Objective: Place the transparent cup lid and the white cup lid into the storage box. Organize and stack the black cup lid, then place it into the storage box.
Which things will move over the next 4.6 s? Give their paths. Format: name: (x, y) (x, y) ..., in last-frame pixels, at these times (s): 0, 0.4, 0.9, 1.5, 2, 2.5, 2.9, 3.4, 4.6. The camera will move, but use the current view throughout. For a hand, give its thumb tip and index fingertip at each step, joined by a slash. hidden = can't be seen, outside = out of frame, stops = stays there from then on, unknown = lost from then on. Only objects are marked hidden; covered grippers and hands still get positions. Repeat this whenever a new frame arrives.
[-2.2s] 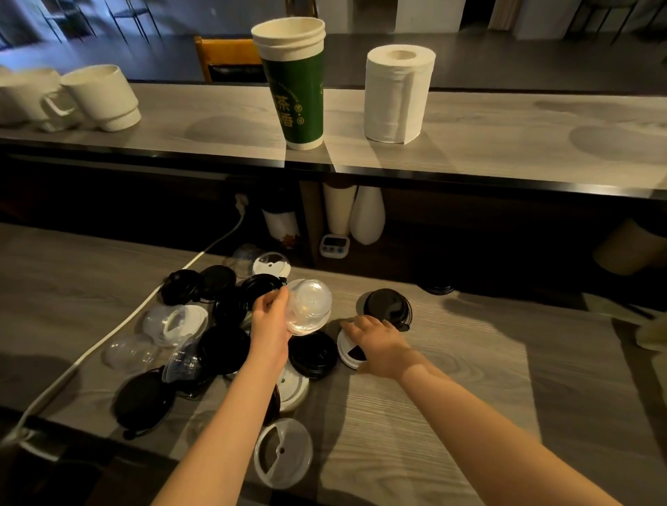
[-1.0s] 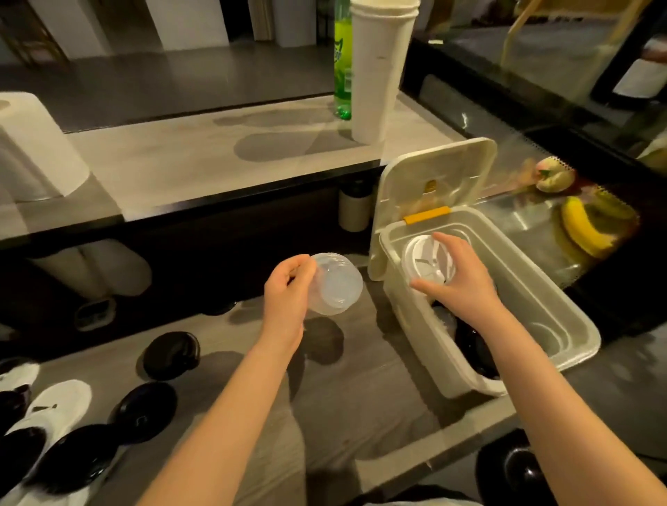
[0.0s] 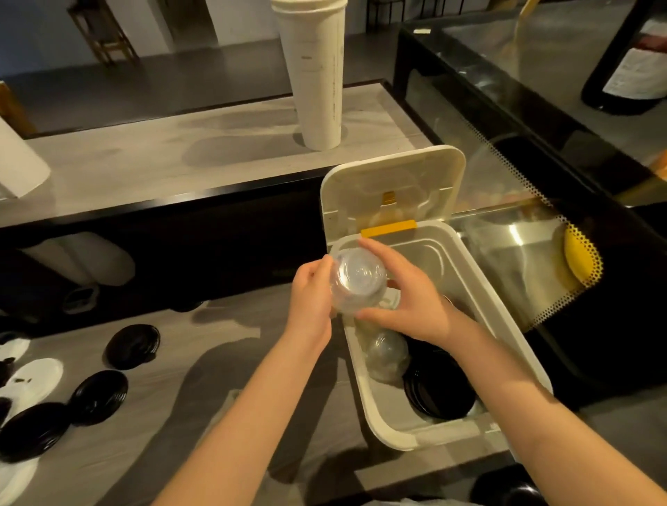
transparent dome cup lid: (357, 278) (399, 329) (388, 346) (383, 357) (384, 355) (376, 353) (370, 350) hidden hidden
black cup lid with flip tab: (33, 430) (33, 430) (33, 430) (33, 430) (33, 430) (33, 430) (33, 430) (44, 423) outside
left hand: (329, 256)/(335, 258) (352, 305)/(344, 273) (348, 307)/(343, 276) (349, 309)/(344, 276) (348, 309)/(344, 277) (281, 328)/(270, 297) (147, 392)/(141, 361) (43, 430)/(30, 398) (15, 393)/outside
right hand: (350, 315)/(357, 241) (392, 358)/(393, 297) (395, 356)/(387, 311) (387, 358)/(374, 325) (396, 354)/(382, 315) (320, 311)/(317, 272) (193, 366)/(198, 328) (100, 422)/(100, 377) outside

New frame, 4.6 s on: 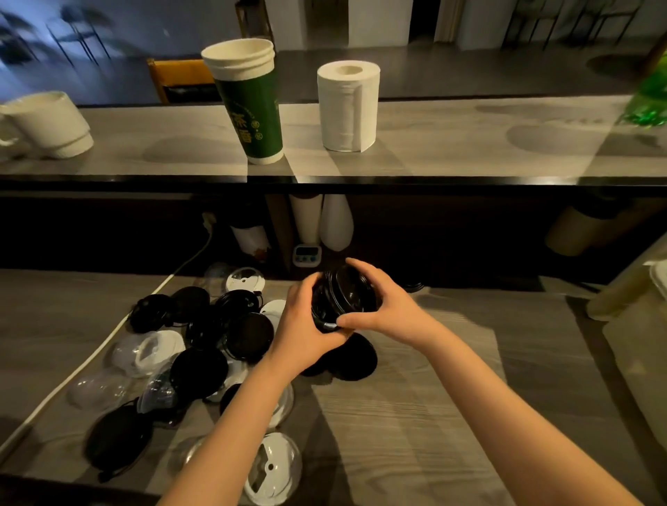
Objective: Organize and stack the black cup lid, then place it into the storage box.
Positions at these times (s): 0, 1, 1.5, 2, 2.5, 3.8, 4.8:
black cup lid with flip tab: (336, 298) (303, 314) (301, 310) (318, 289) (251, 291) (290, 291) (309, 282)
black cup lid: (352, 357) (352, 376) (360, 340) (334, 286) (253, 291) (292, 292) (309, 283)
black cup lid: (316, 362) (316, 362) (316, 362) (316, 362) (316, 362) (295, 289) (309, 282)
left hand: (352, 330)/(324, 273) (296, 327)/(288, 300) (297, 318)/(287, 301) (305, 294)/(304, 275) (239, 291)/(234, 283) (290, 294)/(287, 279) (301, 284)/(297, 270)
right hand: (335, 319)/(344, 258) (349, 372)/(354, 317) (358, 350)/(362, 328) (339, 299)/(342, 244) (315, 337)/(317, 304) (290, 325)/(295, 272) (366, 326)/(373, 284)

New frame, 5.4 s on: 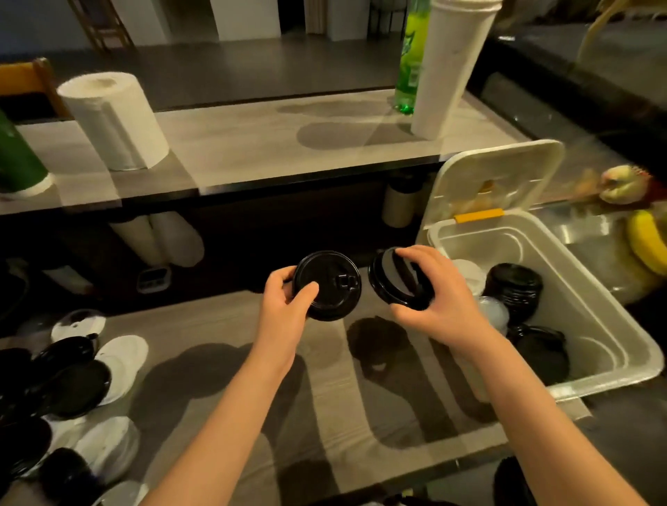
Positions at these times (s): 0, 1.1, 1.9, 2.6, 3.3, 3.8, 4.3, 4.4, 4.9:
black cup lid with flip tab: (327, 285) (504, 282) (503, 284) (532, 250) (554, 259) (543, 288) (501, 281) stops
black cup lid: (327, 285) (504, 282) (503, 284) (532, 250) (554, 259) hidden hidden hidden hidden
black cup lid: (327, 285) (477, 283) (478, 284) (515, 251) (495, 264) stops
wide black cup lid: (400, 279) (550, 349) (558, 342) (577, 328) (569, 305) (556, 290) (585, 288) (571, 303) (539, 351)
left hand: (314, 284)/(303, 265) (468, 279)/(459, 261) (470, 281)/(455, 263) (505, 245)/(503, 236) (524, 240)/(508, 242) (535, 273)/(538, 283) (477, 260)/(486, 264) (476, 261)/(484, 265) (473, 268)/(482, 270)
right hand: (390, 306)/(394, 251) (549, 362)/(549, 342) (556, 321)/(550, 310) (575, 307)/(574, 294) (578, 289)/(581, 271) (537, 324)/(531, 255) (574, 314)/(580, 258) (568, 332)/(561, 269) (537, 367)/(521, 317)

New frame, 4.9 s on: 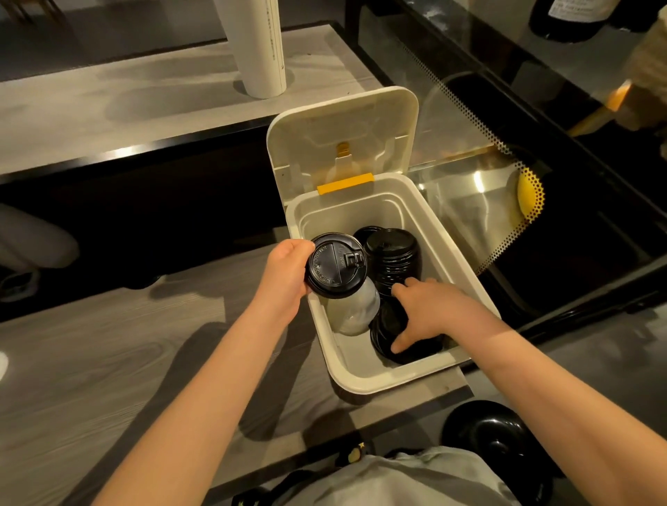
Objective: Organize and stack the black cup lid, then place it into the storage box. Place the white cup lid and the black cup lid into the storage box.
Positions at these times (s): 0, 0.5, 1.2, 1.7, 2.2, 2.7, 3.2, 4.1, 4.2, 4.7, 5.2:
black cup lid with flip tab: (337, 265) (336, 265) (389, 236) (395, 250) (390, 251) (390, 251) (396, 258) (413, 251) stops
black cup lid: (368, 237) (368, 237) (368, 237) (368, 237) (364, 237) (377, 212) (397, 256) (409, 248) stops
glossy black cup lid: (139, 281) (139, 281) (139, 281) (139, 281) (139, 281) (139, 281) (139, 281) (139, 281) (139, 281) (131, 285) (95, 318)
left hand: (313, 248)/(317, 250) (314, 248)/(318, 251) (374, 220)/(373, 222) (373, 261)/(381, 249) (311, 226)/(315, 221) (353, 210)/(354, 193) (366, 258)/(383, 252) (72, 340)/(68, 311) (40, 360)/(36, 329) (2, 377)/outside (8, 379)/outside
right hand: (391, 348)/(390, 292) (404, 337)/(389, 299) (409, 244)/(386, 226) (409, 224)/(389, 217) (372, 230)/(372, 230) (395, 207)/(389, 201) (396, 270)/(398, 253) (130, 317)/(136, 287) (104, 333)/(113, 305) (120, 322)/(117, 282) (89, 351)/(86, 328)

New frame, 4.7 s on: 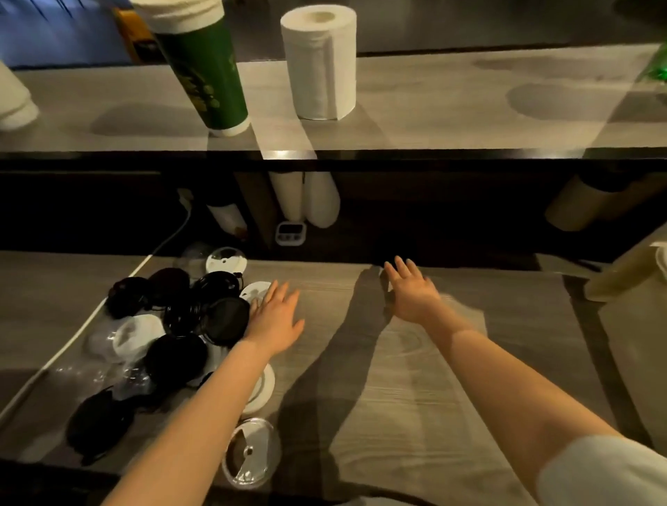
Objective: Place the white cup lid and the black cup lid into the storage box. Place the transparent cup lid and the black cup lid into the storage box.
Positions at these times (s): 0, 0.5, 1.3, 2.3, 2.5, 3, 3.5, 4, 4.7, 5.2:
glossy black cup lid: (394, 267) (369, 289) (343, 301) outside outside outside outside outside outside hidden
white cup lid: (256, 295) (256, 295) (265, 304) (591, 291) (666, 305) outside outside outside outside outside
left hand: (303, 316)/(296, 286) (295, 317)/(287, 286) (274, 319)/(258, 284) (650, 316)/(610, 249) outside outside outside outside (545, 337)/(505, 290) (317, 392)/(287, 350)
right hand: (388, 301)/(388, 261) (368, 320)/(361, 296) (332, 319)/(345, 278) outside outside outside outside outside (619, 316)/(599, 277) (397, 383)/(388, 350)

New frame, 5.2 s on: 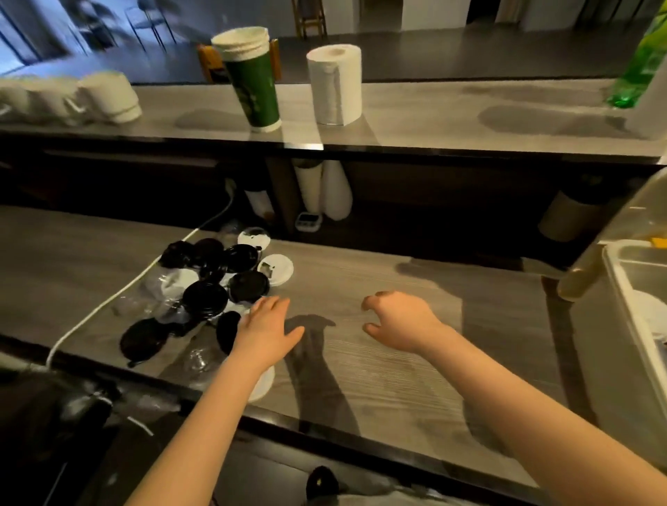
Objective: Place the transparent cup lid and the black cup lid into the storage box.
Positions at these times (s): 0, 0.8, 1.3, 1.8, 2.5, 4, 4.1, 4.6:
transparent dome cup lid: (201, 363) (207, 358) (222, 336) (290, 275) (598, 284) outside (663, 373) (661, 377)
black cup lid: (228, 332) (235, 329) (266, 310) (348, 279) outside outside stops
left hand: (302, 322)/(286, 292) (214, 375)/(200, 338) (230, 349)/(215, 320) (299, 293)/(282, 256) (615, 310)/(583, 248) outside/(644, 295) stops
right hand: (361, 319)/(361, 299) (238, 330)/(255, 312) (269, 308)/(276, 297) (357, 277)/(366, 262) outside outside/(649, 334) outside/(641, 338) (663, 378)/(643, 344)

